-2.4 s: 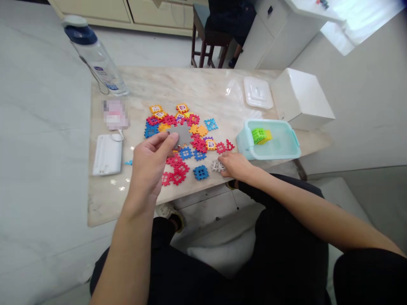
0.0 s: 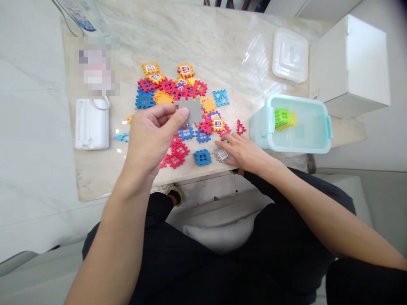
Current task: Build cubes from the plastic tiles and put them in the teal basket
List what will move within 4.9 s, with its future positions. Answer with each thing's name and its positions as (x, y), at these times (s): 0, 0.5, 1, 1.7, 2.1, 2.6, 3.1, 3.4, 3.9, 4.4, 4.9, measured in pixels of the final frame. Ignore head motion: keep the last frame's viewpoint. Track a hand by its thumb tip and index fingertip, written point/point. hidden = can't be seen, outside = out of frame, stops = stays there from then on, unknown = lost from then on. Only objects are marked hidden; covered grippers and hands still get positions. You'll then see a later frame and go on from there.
stack of gray tiles: (221, 154) (223, 157) (240, 141) (233, 142) (234, 143) (231, 147) (228, 149) (225, 152) (220, 150) (218, 141) (221, 152)
solid gray square tile: (189, 111) (196, 123) (224, 140) (222, 141) hidden hidden hidden hidden hidden hidden hidden
left hand: (193, 111)/(180, 117) (201, 121)/(188, 124) (234, 140)/(220, 143) (233, 143)/(219, 142) (232, 149)/(220, 141) (230, 147)/(227, 140) (235, 152)/(231, 145) (234, 153)/(231, 149) (230, 154)/(226, 150) (192, 113)/(191, 115) (157, 97)/(157, 101)
right hand: (227, 159)/(216, 144) (223, 162)/(221, 152) (228, 150)/(230, 135) (221, 153)/(218, 132) (225, 155)/(221, 130) (220, 160)/(219, 130) (220, 161)/(214, 135) (217, 162)/(211, 136) (214, 164)/(208, 134) (219, 152)/(211, 131) (225, 158)/(221, 150)

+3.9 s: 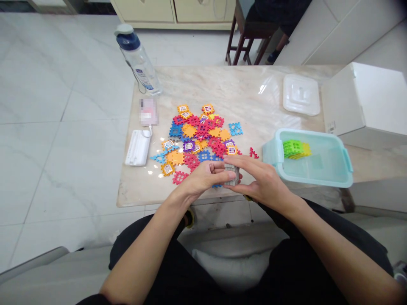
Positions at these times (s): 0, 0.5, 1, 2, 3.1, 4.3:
stack of gray tiles: (231, 175) (231, 166) (235, 175) stops
left hand: (239, 179)/(237, 174) (211, 145)/(211, 145) (188, 133)/(187, 134) (158, 126)/(160, 121) (87, 135)/(97, 133) (249, 171)/(243, 169)
right hand: (226, 186)/(222, 161) (232, 175)/(225, 158) (239, 181)/(234, 174) (232, 179)/(229, 168) (180, 136)/(183, 140) (236, 174)/(229, 155)

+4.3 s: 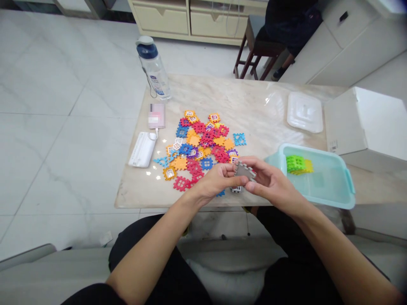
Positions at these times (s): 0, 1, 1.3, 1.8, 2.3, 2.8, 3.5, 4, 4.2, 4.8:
stack of gray tiles: (237, 187) (237, 187) (237, 187) (237, 187) (237, 187) (237, 185) (251, 175) (246, 179) (243, 178) (244, 182)
solid gray square tile: (245, 172) (234, 177) (235, 177) (239, 183) (239, 183) (237, 184) (262, 176) (256, 180) (251, 180) hidden
left hand: (254, 184)/(247, 181) (239, 171)/(235, 178) (241, 167)/(236, 179) (222, 154)/(222, 161) (224, 157)/(224, 160) (225, 158)/(226, 162) (246, 170)/(249, 173) (251, 181)/(250, 181) (249, 183)/(247, 180) (252, 191)/(249, 184)
right hand: (240, 186)/(235, 166) (230, 185)/(227, 165) (231, 186)/(229, 167) (238, 189)/(239, 175) (237, 192)/(234, 180) (237, 192)/(236, 183) (246, 182)/(253, 162) (243, 186)/(245, 166) (238, 187)/(241, 165) (234, 189)/(237, 171)

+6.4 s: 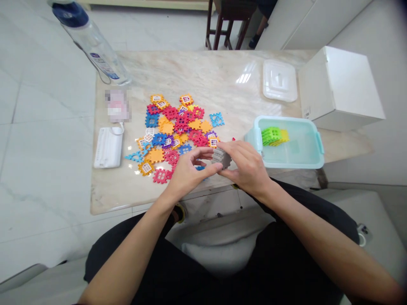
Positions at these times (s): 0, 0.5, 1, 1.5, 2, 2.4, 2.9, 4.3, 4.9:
stack of gray tiles: (221, 158) (216, 154) (237, 145) (268, 150) (260, 151) stops
left hand: (225, 167)/(218, 152) (223, 160)/(214, 156) (244, 153)/(233, 146) (247, 129)/(248, 137) (251, 134)/(249, 140) (249, 139)/(246, 140) (227, 148)/(219, 145) outside outside
right hand: (217, 163)/(214, 147) (214, 162)/(212, 145) (242, 152)/(235, 140) (269, 155)/(267, 143) (263, 156)/(257, 146) (270, 151)/(259, 153) (308, 150)/(290, 137) (284, 220)/(274, 209) (288, 230)/(277, 217)

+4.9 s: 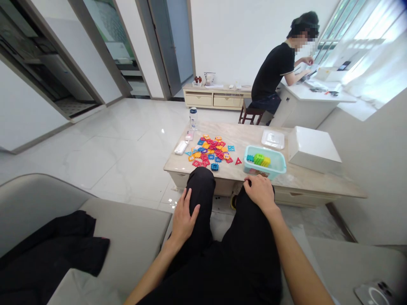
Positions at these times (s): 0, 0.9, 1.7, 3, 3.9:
left hand: (197, 206)/(191, 190) (190, 203)/(185, 186) (187, 204)/(183, 190) stops
right hand: (248, 181)/(247, 182) (219, 173)/(217, 165) (216, 172)/(213, 166) (215, 172)/(215, 167) (220, 170)/(219, 167)

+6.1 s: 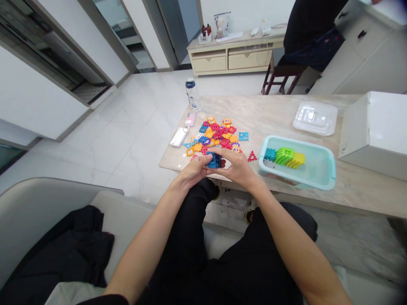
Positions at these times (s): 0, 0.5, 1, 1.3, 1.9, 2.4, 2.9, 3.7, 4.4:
stack of blue tiles: (214, 160) (216, 162) (215, 162) (215, 163) (214, 162) (217, 158) (211, 153) (217, 161) (213, 164)
left hand: (213, 156)/(218, 157) (219, 160)/(222, 164) (218, 162)/(221, 163) (218, 162)/(219, 165) (218, 163)/(218, 166) (223, 163)/(218, 159) (213, 153)/(209, 152) (220, 170)/(219, 153) (217, 172)/(216, 158)
right hand: (210, 168)/(206, 152) (211, 171)/(210, 154) (209, 172)/(209, 154) (209, 171)/(208, 155) (208, 171)/(208, 155) (218, 165)/(213, 152) (215, 154)/(215, 153) (217, 161)/(220, 164) (214, 164)/(218, 168)

